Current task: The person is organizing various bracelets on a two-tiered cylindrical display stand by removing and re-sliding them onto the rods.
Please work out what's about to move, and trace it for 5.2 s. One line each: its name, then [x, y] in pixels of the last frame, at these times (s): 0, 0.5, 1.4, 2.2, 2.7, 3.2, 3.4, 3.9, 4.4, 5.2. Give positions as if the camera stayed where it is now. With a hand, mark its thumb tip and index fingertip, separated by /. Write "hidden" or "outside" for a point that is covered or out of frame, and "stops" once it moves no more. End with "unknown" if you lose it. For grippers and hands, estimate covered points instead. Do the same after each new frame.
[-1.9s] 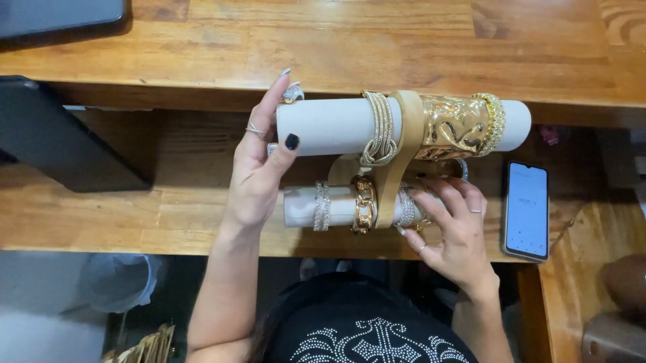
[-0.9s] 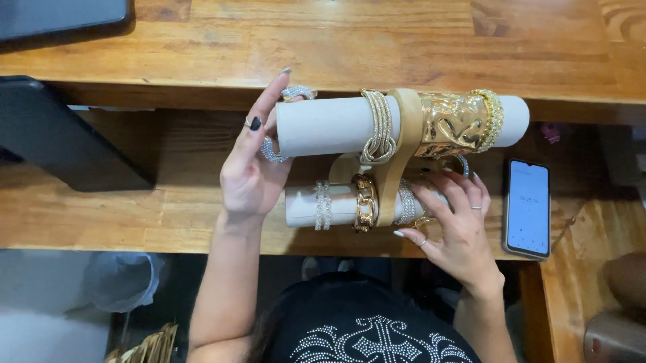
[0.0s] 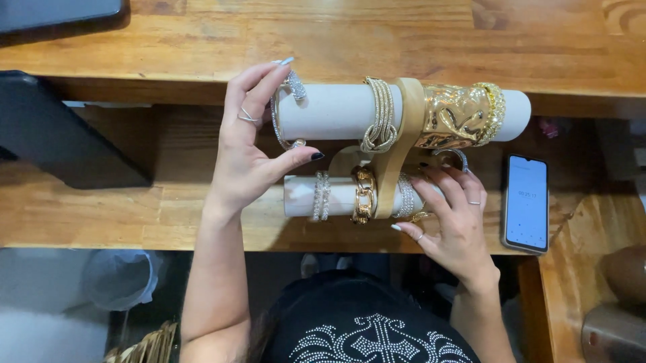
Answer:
wide domed rhinestone bangle: [452, 161] [452, 161] [452, 161] [452, 161] [452, 161] [452, 161] [461, 175] [480, 207] [460, 200] [450, 199]
left hand: [316, 147]/[287, 71] [315, 141]/[282, 70] [292, 121]/[276, 65] [314, 131]/[275, 60] [291, 114]/[288, 76] [280, 110]/[271, 59] [292, 109]/[290, 68] [302, 110]/[288, 76] [295, 111]/[281, 77] [304, 118]/[281, 70]
right hand: [397, 223]/[416, 183] [396, 224]/[418, 183] [400, 222]/[416, 181] [402, 221]/[416, 185] [427, 213]/[419, 186] [492, 179]/[494, 165] [443, 201]/[437, 180] [501, 193]/[496, 204] [472, 200]/[463, 181] [500, 206]/[546, 160]

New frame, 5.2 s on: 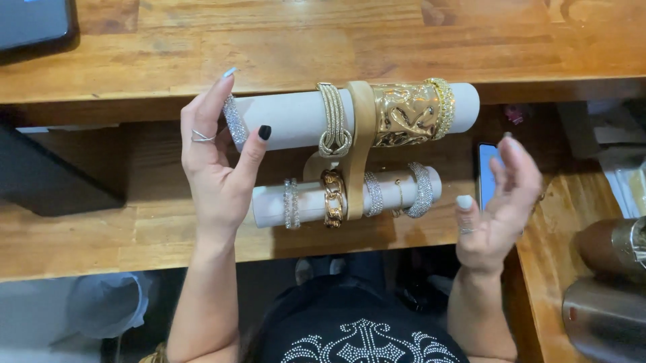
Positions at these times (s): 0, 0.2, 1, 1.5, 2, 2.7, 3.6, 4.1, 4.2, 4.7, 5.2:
slim silver rhinestone open cuff: [235, 121] [233, 118] [228, 184] [234, 187] hidden hidden [220, 192] stops
wide domed rhinestone bangle: [420, 190] [420, 190] [420, 190] [420, 190] [420, 190] [420, 190] [420, 190] [413, 209] [415, 208] [416, 208] [418, 201]
gold beaded bracelet: [442, 108] [442, 108] [441, 109] [445, 111] [450, 114] [456, 156] [420, 157] stops
double-row crystal bracelet: [291, 204] [291, 204] [291, 204] [291, 204] hidden hidden [278, 209] [240, 207] [218, 196] [262, 214] [246, 213]
left hand: [259, 128]/[231, 82] [248, 128]/[226, 85] [245, 188]/[222, 171] [248, 199]/[219, 177] [357, 174]/[343, 99] [333, 168]/[322, 97] [310, 238]/[291, 188] [260, 215]/[244, 180] [244, 207]/[211, 177] [262, 217]/[247, 198] [286, 235]/[265, 230]
right hand: [461, 197]/[500, 149] [442, 176]/[492, 130] [421, 149]/[448, 88] [425, 153]/[447, 76] [421, 154]/[442, 87] [432, 164]/[469, 144] [401, 234]/[421, 174] [394, 218]/[395, 178] [394, 216]/[399, 179] [386, 220]/[401, 177] [401, 233]/[413, 171]

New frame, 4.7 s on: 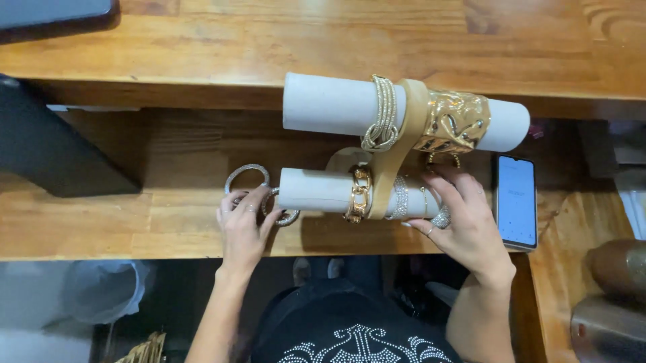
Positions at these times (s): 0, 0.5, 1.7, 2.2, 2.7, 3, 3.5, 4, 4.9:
gold chain-link bracelet: [359, 194] [359, 194] [349, 191] [350, 196] [343, 193] [301, 190] [225, 183] [211, 194] [222, 192]
left hand: [280, 210]/[267, 189] [316, 229]/[298, 222] [347, 210]/[354, 177] [344, 210]/[350, 175] [341, 201]/[346, 178] [297, 197]/[305, 178] [243, 200]/[215, 168] [222, 209]/[191, 186] [352, 214]/[325, 171]
right hand: [410, 221]/[429, 179] [425, 236]/[442, 175] [417, 220]/[436, 224] [459, 224]/[503, 197] [385, 212]/[396, 180] [388, 209]/[400, 180] [390, 207]/[401, 179] [395, 213]/[406, 181] [410, 218]/[424, 187]

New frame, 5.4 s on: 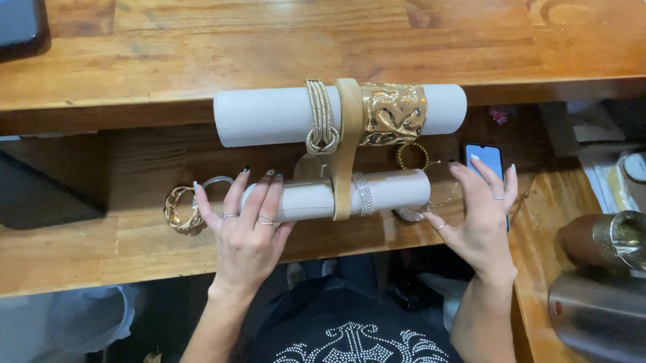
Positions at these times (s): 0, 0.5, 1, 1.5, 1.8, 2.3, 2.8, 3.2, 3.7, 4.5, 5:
thin gold bangle: [441, 187] [437, 185] [409, 165] stops
flat rhinestone band bracelet: [363, 194] [363, 194] [363, 194] [385, 200] [450, 189] [410, 172] hidden hidden hidden hidden hidden
gold knotted rope bracelet: [321, 119] [321, 119] [321, 119] [321, 119] [321, 119] [321, 119] [321, 119] [288, 130] [198, 140] [204, 205] [204, 205]
wide hammered gold cuff: [393, 114] [393, 114] [393, 114] [393, 114] [393, 114] [393, 114] [393, 114] [382, 124] [386, 121] [389, 112] [439, 106]
left hand: [285, 215]/[278, 183] [288, 214]/[273, 181] [277, 221]/[277, 190] [273, 216]/[269, 195] [264, 221]/[267, 197] [274, 223]/[270, 197] [342, 163]/[331, 105] [305, 155]/[296, 97] [225, 161]/[186, 120] [186, 180]/[157, 148] [258, 147]/[248, 96]
right hand: [423, 209]/[454, 173] [416, 194]/[444, 164] [394, 229]/[437, 185] [374, 214]/[376, 176] [435, 208]/[458, 170] [409, 200]/[420, 178] [386, 167]/[424, 87] [379, 153]/[368, 82] [381, 153]/[369, 83] [394, 148]/[379, 76] [430, 139]/[442, 72]

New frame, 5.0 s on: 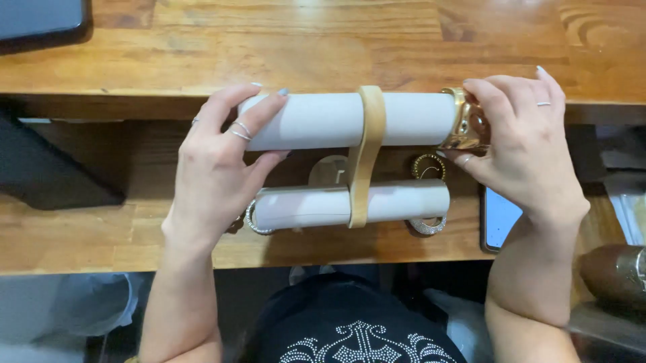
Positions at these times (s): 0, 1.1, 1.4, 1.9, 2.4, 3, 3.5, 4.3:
double-row crystal bracelet: [258, 217] [258, 217] [258, 217] [258, 217] [258, 213] [260, 214] [269, 208] [282, 215]
wide hammered gold cuff: [466, 120] [420, 207] [391, 209] stops
left hand: [281, 148]/[278, 96] [285, 228]/[265, 185] [289, 225]/[267, 181] [246, 230]/[235, 226] [256, 226]/[257, 225] [268, 237]/[247, 216] [278, 234]/[259, 183] [265, 234]/[276, 192]
right hand: [453, 153]/[472, 86] [405, 228]/[416, 183] [379, 232]/[390, 183] [419, 243]/[448, 210] [420, 237]/[439, 216] [411, 223]/[424, 195] [404, 226]/[419, 197] [402, 229]/[425, 194]

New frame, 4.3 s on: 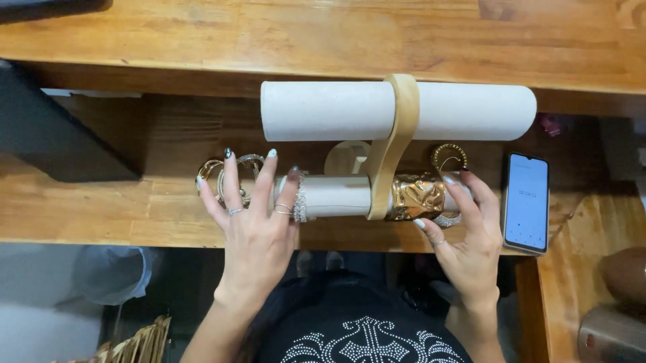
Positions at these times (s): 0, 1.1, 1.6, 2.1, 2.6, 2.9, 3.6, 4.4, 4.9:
wide domed rhinestone bangle: [445, 216] [439, 219] [498, 190] [536, 110] [515, 109] [521, 118] [519, 114] [462, 112] [468, 107]
double-row crystal bracelet: [300, 198] [349, 195] stops
left hand: [282, 216]/[295, 174] [321, 225]/[315, 168] [305, 215]/[308, 177] [304, 217]/[307, 178] [302, 216]/[306, 180] [304, 213]/[310, 177] [306, 215]/[313, 179] [311, 215]/[316, 174] [248, 197]/[239, 185]
right hand: [423, 219]/[450, 184] [429, 230]/[448, 214] [521, 206]/[518, 195] [558, 130]/[555, 112] [514, 145]/[569, 84] [499, 170]/[532, 89] [478, 155]/[541, 82] [433, 154]/[472, 80] [486, 188]/[563, 128]

